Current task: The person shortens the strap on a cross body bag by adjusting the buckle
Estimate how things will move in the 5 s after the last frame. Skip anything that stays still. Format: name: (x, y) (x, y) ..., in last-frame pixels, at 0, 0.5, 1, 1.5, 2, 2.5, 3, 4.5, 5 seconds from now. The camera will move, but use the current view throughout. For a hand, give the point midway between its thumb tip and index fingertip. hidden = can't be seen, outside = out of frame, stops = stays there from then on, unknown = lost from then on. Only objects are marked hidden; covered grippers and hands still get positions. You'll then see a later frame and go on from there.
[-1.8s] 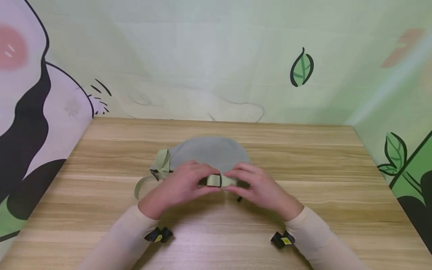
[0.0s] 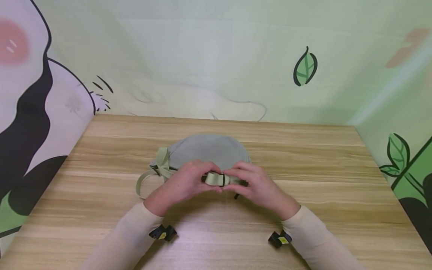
gray crossbody bag with green strap: (207, 157) (207, 157) (207, 157) (207, 158) (209, 157) (211, 158) (212, 159) (217, 158) (222, 157)
left hand: (219, 180) (218, 180) (213, 178) (212, 179) (205, 178) (194, 176) (193, 175) (212, 175) (203, 176)
right hand: (221, 179) (221, 178) (223, 179) (225, 179) (228, 178) (231, 178) (234, 177) (233, 177) (245, 173)

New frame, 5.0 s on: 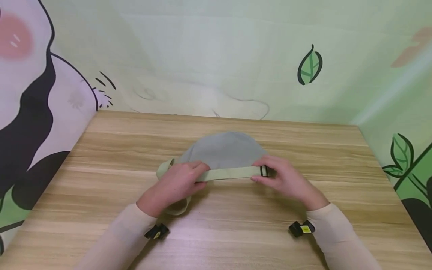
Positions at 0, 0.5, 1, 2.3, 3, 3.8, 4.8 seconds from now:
gray crossbody bag with green strap: (224, 155) (226, 155) (228, 154) (230, 153) (232, 153) (231, 155) (233, 157)
left hand: (205, 174) (204, 173) (202, 175) (195, 174) (193, 176) (191, 175) (193, 183)
right hand: (247, 172) (253, 169) (260, 166) (280, 164) (292, 162) (304, 166) (310, 166)

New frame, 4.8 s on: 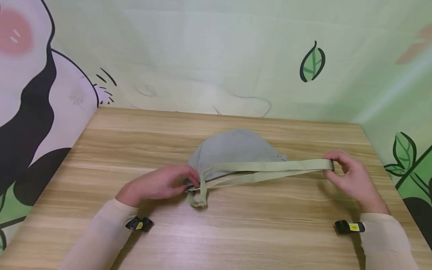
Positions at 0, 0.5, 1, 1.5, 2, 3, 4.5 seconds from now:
left hand: (194, 181) (193, 189) (185, 178) (177, 179) (173, 168) (170, 161) (169, 161)
right hand: (311, 164) (313, 164) (315, 165) (319, 163) (320, 161) (308, 155) (310, 153)

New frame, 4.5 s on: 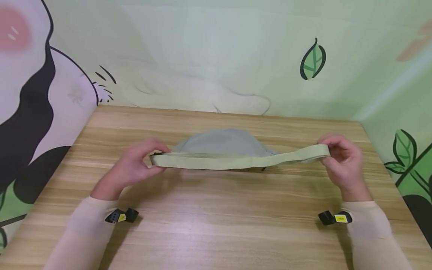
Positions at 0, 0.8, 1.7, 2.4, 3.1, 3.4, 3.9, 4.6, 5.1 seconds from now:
left hand: (169, 159) (166, 162) (168, 165) (166, 167) (165, 173) (164, 173) (165, 169) (162, 169) (166, 167)
right hand: (310, 151) (307, 158) (303, 164) (304, 166) (303, 168) (301, 166) (300, 167) (294, 165) (287, 171)

